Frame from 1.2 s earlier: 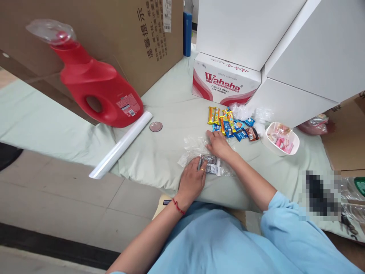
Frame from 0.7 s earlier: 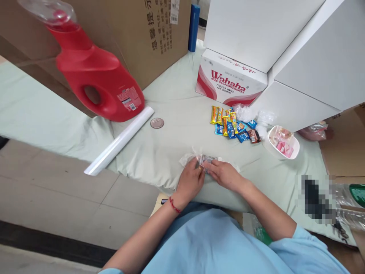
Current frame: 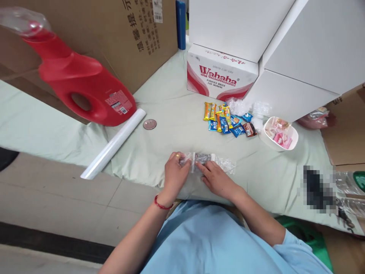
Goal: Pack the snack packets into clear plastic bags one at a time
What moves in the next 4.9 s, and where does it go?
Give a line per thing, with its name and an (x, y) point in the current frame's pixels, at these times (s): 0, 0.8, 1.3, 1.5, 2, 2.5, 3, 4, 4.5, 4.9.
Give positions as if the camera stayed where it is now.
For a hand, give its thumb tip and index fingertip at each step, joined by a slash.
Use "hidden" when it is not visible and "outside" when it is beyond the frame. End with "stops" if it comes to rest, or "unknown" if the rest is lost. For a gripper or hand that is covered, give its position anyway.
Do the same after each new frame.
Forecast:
dark and white snack packet: (204, 159) (206, 162) (189, 167) (191, 163) (195, 158) (206, 173) (225, 166) (270, 133) (272, 136) (275, 139)
clear plastic wrap: (208, 161) (209, 162) (191, 164) (192, 162) (197, 158) (207, 173) (225, 166) (270, 133) (272, 136) (275, 139)
crinkled clear plastic wrap: (259, 110) (259, 110) (259, 110) (259, 110) (259, 110) (259, 110) (259, 110) (259, 110) (254, 113) (245, 144)
left hand: (189, 159)/(188, 160) (210, 178)/(214, 168) (179, 194)/(188, 186) (168, 191)/(174, 190) (175, 179)/(182, 178) (208, 171)/(206, 168) (209, 177)/(208, 167) (186, 176)/(191, 173) stops
right hand: (203, 177)/(194, 165) (215, 160)/(214, 161) (178, 173)/(184, 165) (185, 174)/(185, 164) (191, 167)/(189, 166) (217, 165)/(211, 164) (234, 162)/(229, 158) (270, 132)/(266, 130) (255, 109)/(252, 106) (248, 139)/(248, 137)

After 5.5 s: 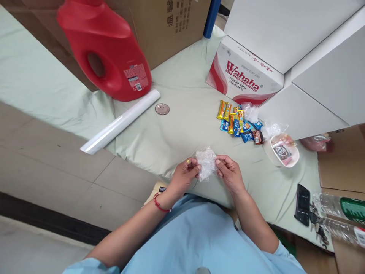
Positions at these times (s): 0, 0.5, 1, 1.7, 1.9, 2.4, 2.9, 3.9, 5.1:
crinkled clear plastic wrap: (206, 164) (210, 168) (211, 166) (220, 168) (219, 168) (223, 164) (219, 159) (201, 161) (211, 159)
left hand: (204, 165)/(198, 167) (212, 181)/(207, 170) (206, 168)/(202, 167) (220, 174)/(213, 164) (215, 171)/(211, 171) (195, 160)/(190, 162) (197, 167)/(189, 167) (174, 162)/(168, 155) (199, 156)/(200, 142)
right hand: (215, 160)/(214, 159) (219, 166)/(217, 166) (216, 170)/(217, 169) (227, 172)/(228, 172) (226, 175)/(227, 171) (247, 167)/(249, 164) (233, 162)/(238, 147) (245, 165)/(240, 163) (240, 164)/(242, 157)

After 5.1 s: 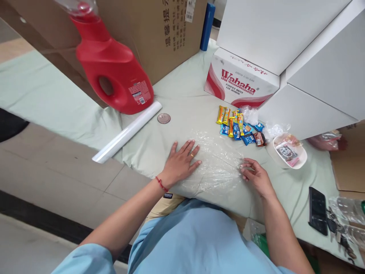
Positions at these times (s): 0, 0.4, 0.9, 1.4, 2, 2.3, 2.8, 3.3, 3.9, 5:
dark blue snack packet: (236, 131) (236, 131) (236, 131) (239, 132) (212, 160) (215, 160) (213, 162) stops
small blue snack packet: (225, 130) (225, 130) (225, 130) (225, 130) (225, 130) (225, 130) (225, 130) (225, 130) (224, 130) (217, 161)
right hand: (242, 168)/(245, 160) (230, 175)/(225, 170) (247, 147)/(246, 146) (237, 137)/(241, 131) (215, 169)/(210, 157) (220, 171)/(218, 156) (236, 187)/(231, 182) (229, 135)/(226, 130) (226, 135)/(226, 133) (215, 168)/(211, 158)

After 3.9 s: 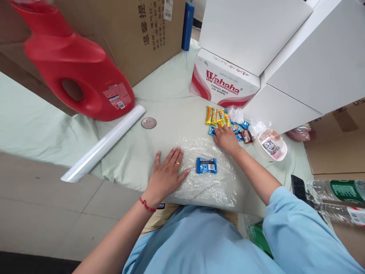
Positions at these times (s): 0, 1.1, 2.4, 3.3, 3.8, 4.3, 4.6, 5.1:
small blue snack packet: (213, 131) (209, 163) (202, 167) stops
yellow snack bar packet: (221, 124) (221, 124) (202, 164) (200, 164) (199, 166) (202, 169) (198, 167) (198, 168)
left hand: (188, 169)/(185, 151) (188, 169)/(185, 150) (188, 169)/(186, 151) (189, 169)/(185, 150) (188, 170)/(185, 150) (181, 166)/(182, 152) (176, 166)/(178, 154) (174, 166)/(176, 152)
right hand: (215, 135)/(215, 133) (207, 170)/(202, 160) (211, 169)/(204, 162) (205, 170)/(199, 159) (205, 170)/(200, 163) (206, 171)/(200, 163) (200, 172)/(196, 164) (199, 173)/(197, 162)

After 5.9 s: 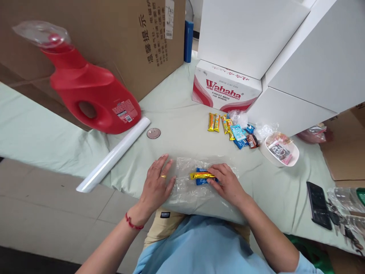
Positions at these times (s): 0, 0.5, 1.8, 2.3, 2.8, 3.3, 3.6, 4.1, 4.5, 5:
crinkled clear plastic wrap: (201, 181) (201, 181) (203, 167) (202, 167) (202, 165) (205, 164) (206, 163) (194, 170) (194, 173) (197, 174)
dark blue snack packet: (204, 179) (204, 179) (204, 176) (205, 175) (205, 175) (208, 173) (209, 173) (205, 179) (197, 175) (193, 176)
yellow snack bar packet: (202, 176) (204, 174) (207, 168) (207, 177) (206, 175) (207, 175) (208, 175) (198, 168) (200, 170) (197, 170)
left hand: (172, 175)/(175, 159) (160, 180)/(183, 169) (165, 181)/(165, 178) (200, 193)/(207, 184) (206, 191)/(213, 181) (208, 181)/(211, 173) (206, 182)/(212, 173) (198, 185)/(209, 177) (171, 173)/(176, 170) (187, 172)/(188, 174)
right hand: (208, 178)/(205, 170) (216, 210)/(212, 183) (213, 167)/(210, 170) (212, 170)/(205, 173) (212, 170)/(206, 173) (215, 157)/(213, 157) (210, 154)/(209, 150) (209, 182)/(199, 176) (206, 178)/(194, 176) (205, 179)/(195, 178)

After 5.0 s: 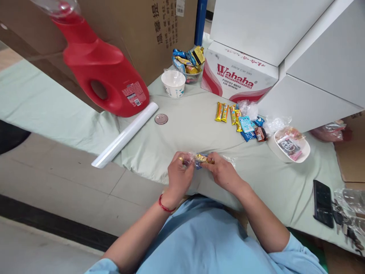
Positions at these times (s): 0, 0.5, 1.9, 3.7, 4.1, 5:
crinkled clear plastic wrap: (202, 161) (213, 161) (203, 157) (293, 137) (280, 133) (285, 136)
dark blue snack packet: (198, 164) (213, 158) (202, 159) hidden hidden hidden
small blue snack packet: hidden hidden hidden (292, 136) (280, 133) (285, 136)
yellow snack bar packet: (201, 158) (209, 159) (204, 153) hidden hidden hidden
left hand: (192, 160)/(193, 161) (209, 174)/(215, 159) (203, 184)/(213, 168) (189, 168)/(191, 164) (192, 173)/(198, 170) (183, 120)/(181, 110)
right hand: (208, 168)/(199, 167) (227, 159)/(223, 156) (208, 154)/(204, 154) (292, 133)/(297, 132) (280, 127)/(282, 130) (270, 159)/(265, 153)

